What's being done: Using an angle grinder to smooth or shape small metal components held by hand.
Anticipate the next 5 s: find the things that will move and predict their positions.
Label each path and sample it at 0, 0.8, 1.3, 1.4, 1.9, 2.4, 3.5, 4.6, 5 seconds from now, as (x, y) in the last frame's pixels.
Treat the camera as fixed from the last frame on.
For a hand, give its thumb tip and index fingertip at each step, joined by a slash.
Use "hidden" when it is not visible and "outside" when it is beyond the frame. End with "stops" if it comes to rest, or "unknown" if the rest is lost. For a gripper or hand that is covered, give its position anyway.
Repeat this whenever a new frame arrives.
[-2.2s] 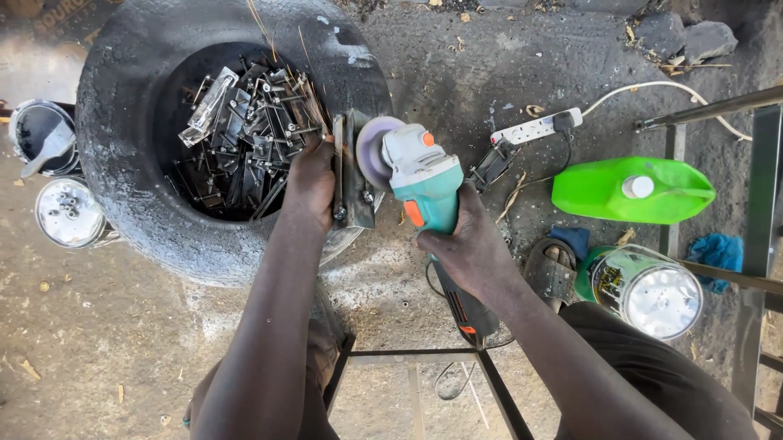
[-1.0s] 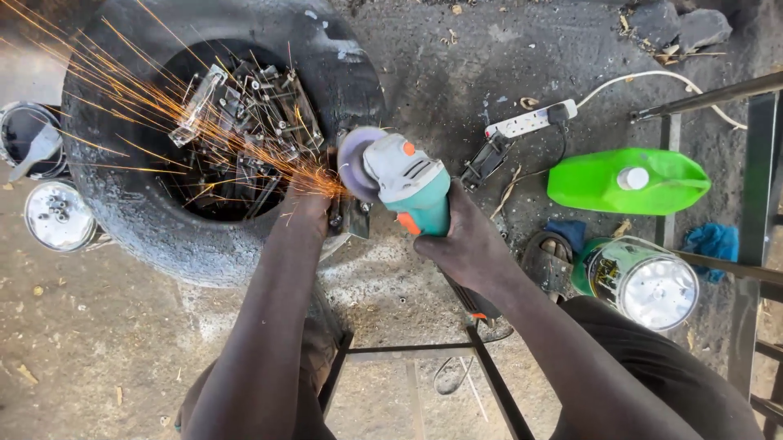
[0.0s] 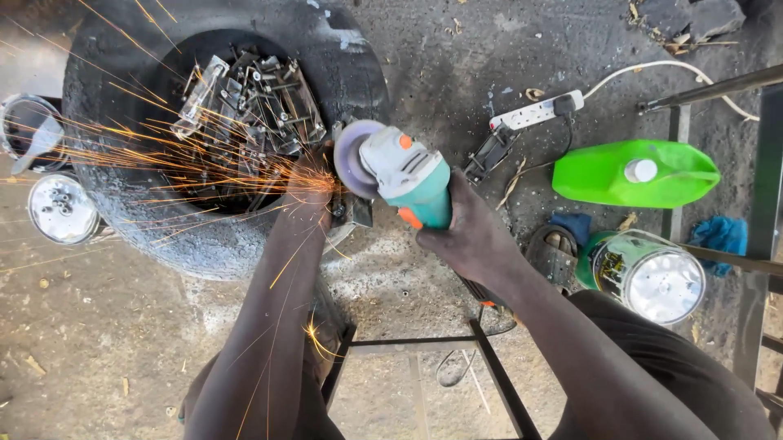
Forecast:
teal and grey angle grinder: (426, 205) (432, 201) (433, 195) (430, 201) (428, 201) (428, 203) (424, 207) (433, 200) (486, 148)
welded steel latch bracket with rod: (350, 198) (342, 176) (348, 184) (346, 187) (357, 205) (352, 199) (330, 164) (343, 171) (358, 161)
left hand: (315, 153)/(327, 152) (321, 149)/(333, 148) (327, 149)/(339, 147) (326, 149)/(340, 146) (340, 142)/(353, 138) (334, 149)/(348, 142) (319, 138)/(336, 128) (328, 144)/(349, 133) (337, 147)/(357, 148)
right hand: (423, 239)/(431, 194) (426, 232)/(435, 190) (430, 231)/(438, 186) (423, 237)/(431, 191) (421, 229)/(425, 182) (422, 230)/(428, 186) (420, 243)/(425, 194) (427, 233)/(426, 171) (466, 179)/(483, 121)

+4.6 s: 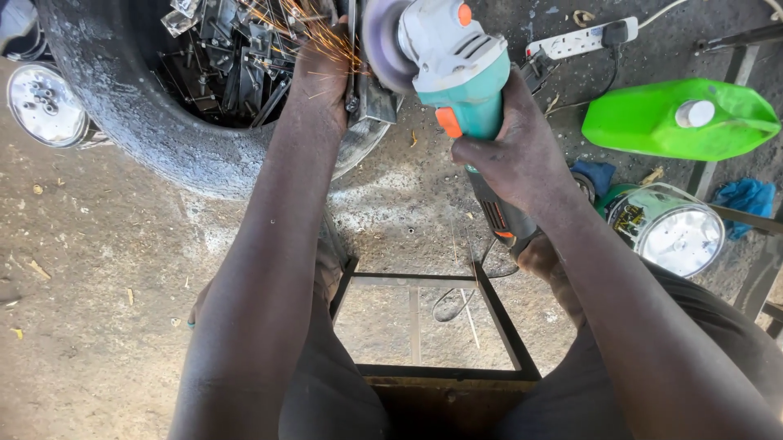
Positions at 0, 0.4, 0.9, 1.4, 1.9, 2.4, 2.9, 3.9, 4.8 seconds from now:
teal and grey angle grinder: (472, 110) (548, 46) (553, 51) (539, 50) (482, 93) (474, 100) (476, 113) (481, 115) (487, 112)
welded steel latch bracket with rod: (366, 71) (385, 59) (372, 46) (363, 39) (382, 70) (372, 65) outside outside outside
left hand: (352, 31)/(376, 22) (362, 38)/(387, 41) (344, 27)/(368, 13) (330, 27)/(360, 16) (346, 41)/(371, 29) (348, 17)/(361, 7) outside outside outside
right hand: (460, 148)/(468, 74) (516, 85)/(551, 9) (512, 92)/(549, 8) (498, 91)/(532, 21) (458, 135)/(480, 57) (463, 145)/(477, 84) (457, 146)/(469, 104) (464, 150)/(466, 111) (468, 146)/(471, 105)

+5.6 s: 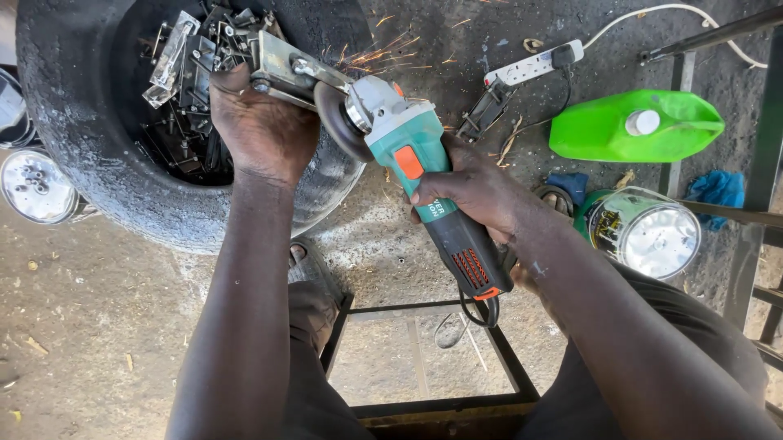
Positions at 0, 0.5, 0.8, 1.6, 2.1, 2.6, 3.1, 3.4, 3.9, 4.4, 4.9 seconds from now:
teal and grey angle grinder: (426, 164) (433, 159) (435, 156) (444, 147) (441, 147) (455, 132) (454, 137) (473, 118) (466, 121) (453, 136) (462, 130)
welded steel latch bracket with rod: (297, 73) (286, 70) (283, 70) (304, 92) (333, 108) (360, 154) (357, 162) (358, 147) (374, 130) (372, 128) (378, 134)
left hand: (243, 65)/(277, 47) (217, 58)/(247, 34) (216, 58)/(244, 35) (228, 44)/(306, 29) (279, 85)/(320, 68) (346, 107)/(365, 115) (356, 120)/(368, 124) (344, 101)/(358, 113) (309, 73)/(346, 89) (298, 75)/(357, 91) (318, 74)/(368, 96)
right hand: (415, 196)/(404, 166) (423, 190)/(424, 145) (426, 186)/(428, 140) (439, 178)/(459, 138) (440, 177)/(458, 139) (444, 162)/(466, 115) (450, 167)/(470, 118) (453, 153)/(475, 105) (449, 149)/(481, 116) (446, 166)/(474, 121) (450, 159)/(485, 119)

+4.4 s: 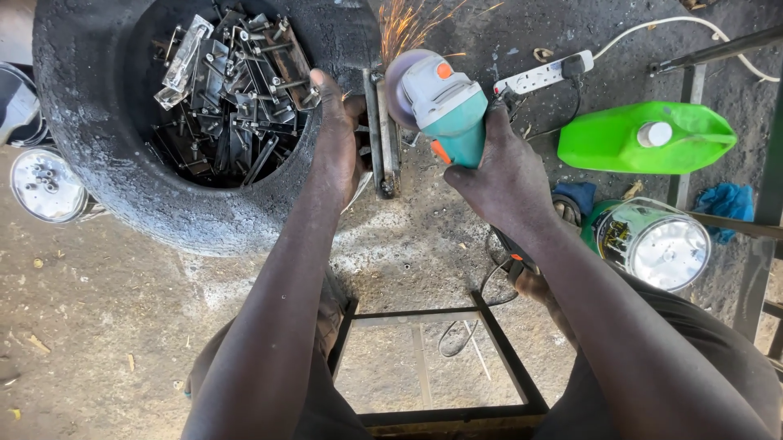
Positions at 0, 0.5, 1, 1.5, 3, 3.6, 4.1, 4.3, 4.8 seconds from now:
teal and grey angle grinder: (462, 142) (472, 136) (468, 137) (471, 133) (468, 134) (473, 131) (504, 116) (506, 114) (493, 120)
welded steel latch bracket with rod: (383, 132) (389, 138) (388, 136) (393, 138) (389, 138) (393, 144) (353, 107) (359, 141) (393, 129)
left hand: (313, 79)/(368, 95) (334, 78)/(378, 100) (322, 75)/(346, 84) (323, 80)/(343, 84) (389, 121)/(392, 100) (393, 127)/(400, 116) (330, 72)/(351, 69) (379, 149)/(370, 153) (391, 160)/(392, 137)
right hand: (455, 171)/(484, 127) (459, 164)/(495, 125) (457, 166)/(492, 130) (465, 161)/(496, 119) (459, 164)/(495, 124) (465, 162)/(499, 124) (477, 144)/(503, 112) (475, 142)/(503, 112) (486, 149)/(512, 105)

